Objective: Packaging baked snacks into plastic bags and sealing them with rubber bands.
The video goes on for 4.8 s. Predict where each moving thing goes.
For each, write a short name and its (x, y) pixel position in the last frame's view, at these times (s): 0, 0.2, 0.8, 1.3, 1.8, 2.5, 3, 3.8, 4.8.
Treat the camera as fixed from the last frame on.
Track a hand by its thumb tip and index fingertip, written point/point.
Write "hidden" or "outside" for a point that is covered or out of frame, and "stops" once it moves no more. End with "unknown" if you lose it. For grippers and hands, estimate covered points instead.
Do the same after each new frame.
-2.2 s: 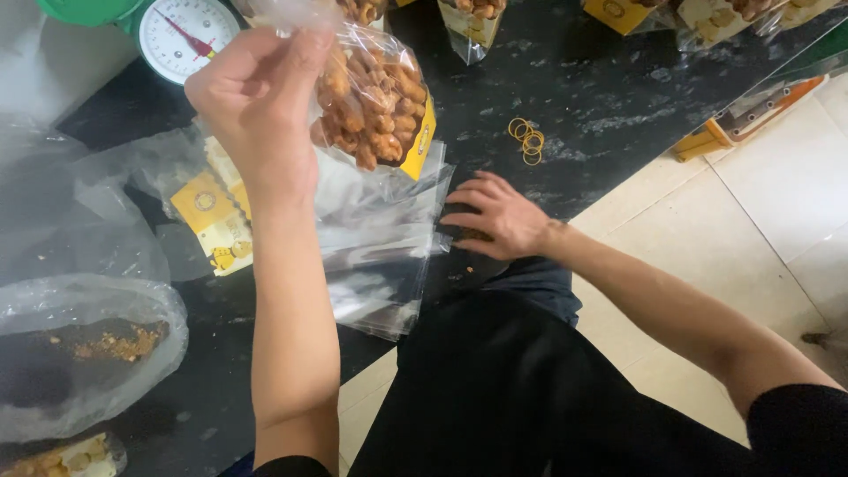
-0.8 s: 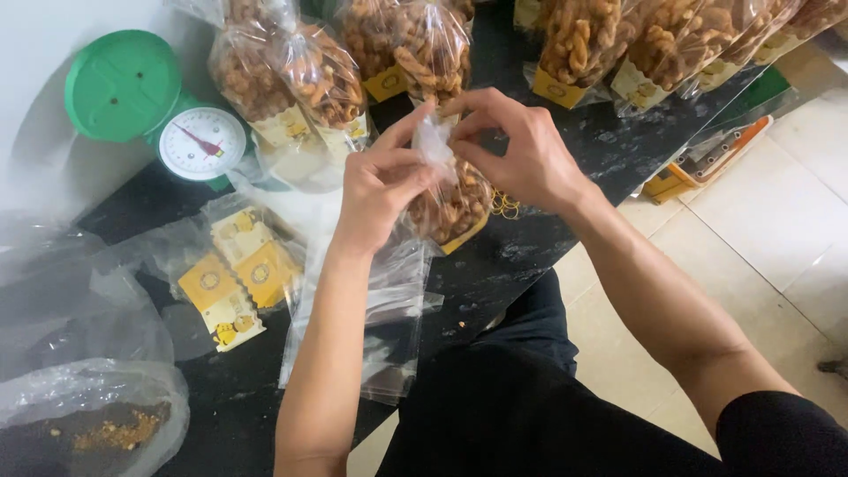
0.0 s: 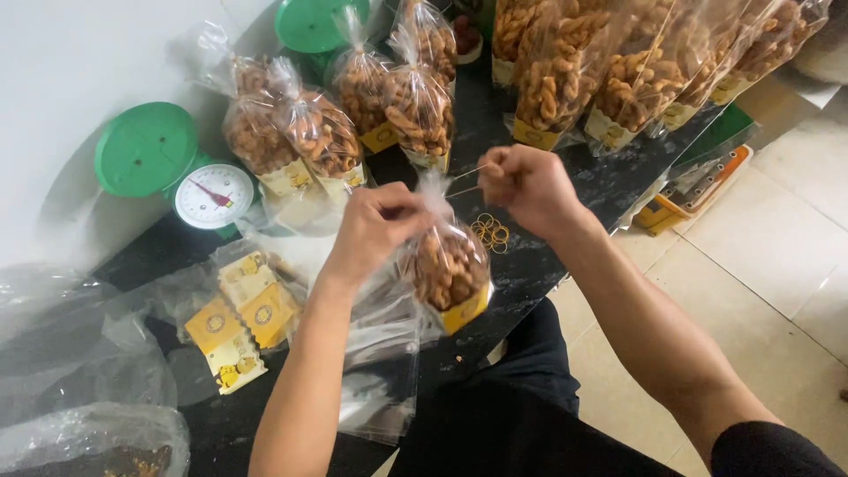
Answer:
clear bag of twisted snacks: (450, 269) (435, 211) (500, 308) (616, 209) (420, 132) (437, 227) (437, 215) (411, 248) (241, 220)
yellow rubber band: (462, 183) (479, 173) (473, 139) hidden hidden hidden hidden hidden hidden
left hand: (436, 218)/(437, 214) (418, 174)/(417, 168) (450, 167)/(453, 164) (470, 145)/(469, 147) (397, 130)/(401, 142) (425, 154)/(408, 176) (399, 152)/(392, 172) (404, 201)/(405, 209) (283, 218)/(223, 207)
right hand: (501, 170)/(497, 179) (538, 170)/(547, 191) (509, 109)/(503, 137) (449, 173)/(426, 187) (431, 176)/(402, 161) (425, 211)/(434, 199) (447, 192)/(437, 193) (404, 221)/(385, 177) (382, 127)/(382, 89)

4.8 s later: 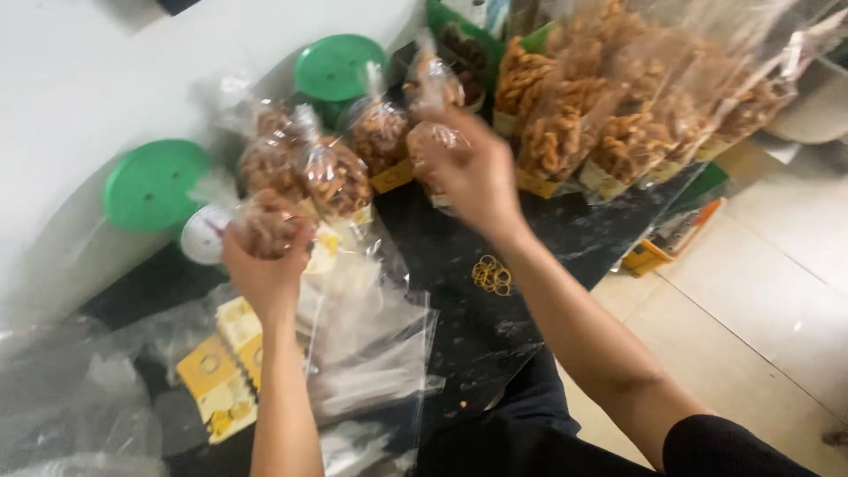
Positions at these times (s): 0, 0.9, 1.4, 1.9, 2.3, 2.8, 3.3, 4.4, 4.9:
clear bag of twisted snacks: (272, 228) (302, 212) stops
clear bag of twisted snacks: (555, 146) (475, 228) (450, 273) (463, 271) (462, 276) (461, 278) (454, 279) (446, 264) (407, 275)
left hand: (310, 229)/(248, 214) (454, 218)/(435, 153) (449, 246)/(447, 231) (441, 229)/(396, 253) (486, 255)/(484, 177) (476, 255)/(468, 233) (446, 246)/(450, 225) (417, 244)/(421, 240) (380, 243)/(384, 240)
right hand: (425, 146)/(429, 110) (502, 162)/(503, 149) (508, 254)/(490, 193) (496, 274)/(482, 225) (499, 246)/(493, 237) (465, 263)/(475, 244) (454, 259)/(461, 247) (452, 233)/(448, 225) (490, 248)/(497, 246)

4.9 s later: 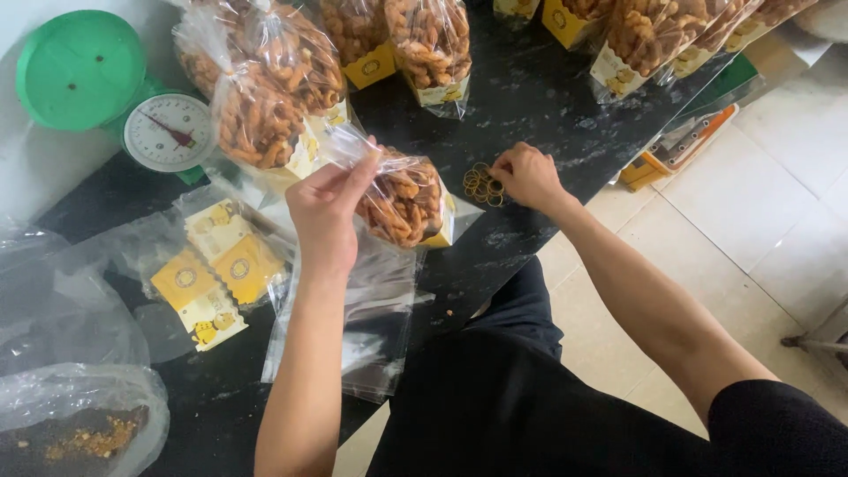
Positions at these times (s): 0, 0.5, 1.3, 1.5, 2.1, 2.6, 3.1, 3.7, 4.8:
clear bag of twisted snacks: (401, 201) (437, 209) (464, 226) (450, 190) (593, 281) (635, 126) (455, 114) (439, 170) (453, 175)
yellow rubber band: (489, 172) (436, 127) (459, 146) (481, 122) hidden hidden hidden hidden hidden
left hand: (369, 163)/(373, 160) (427, 183)/(429, 171) (462, 211)/(464, 196) (441, 137)/(444, 131) (544, 125)/(525, 136) (531, 49)/(526, 53) (459, 54)/(443, 85) (457, 76)/(438, 98) (458, 113)/(442, 128)
right hand: (492, 170)/(499, 168) (453, 152)/(444, 96) (487, 130)/(477, 127) (547, 113)/(550, 128) (491, 98)/(496, 133) (474, 137)/(470, 168) (503, 115)/(467, 118) (445, 136)/(438, 127) (448, 139)/(443, 87)

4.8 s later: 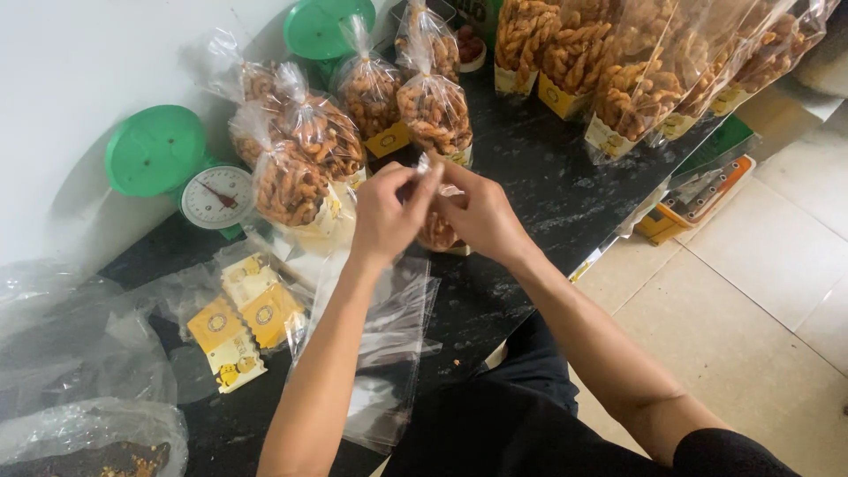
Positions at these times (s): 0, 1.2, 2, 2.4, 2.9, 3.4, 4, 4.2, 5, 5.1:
clear bag of twisted snacks: (441, 225) (425, 220) (375, 168) stops
clear bag of twisted snacks: (629, 106) (629, 106) (629, 106) (603, 82) (460, 223) (385, 269) (395, 281) (397, 282) (394, 270) (394, 270)
left hand: (437, 175)/(426, 187) (383, 183)/(383, 198) (434, 99)/(422, 93) (437, 101)/(414, 54) (437, 199)/(395, 78) (362, 229)/(365, 232) (365, 253)/(362, 212) (358, 263)/(361, 251) (389, 260)/(376, 230) (393, 254)/(381, 233)
right hand: (433, 195)/(429, 154) (424, 204)/(414, 183) (455, 87)/(480, 39) outside (498, 121)/(503, 116) (437, 259)/(412, 168) (392, 256)/(391, 247) (380, 263)/(369, 241) (378, 244)/(385, 223) (372, 243)/(376, 218)

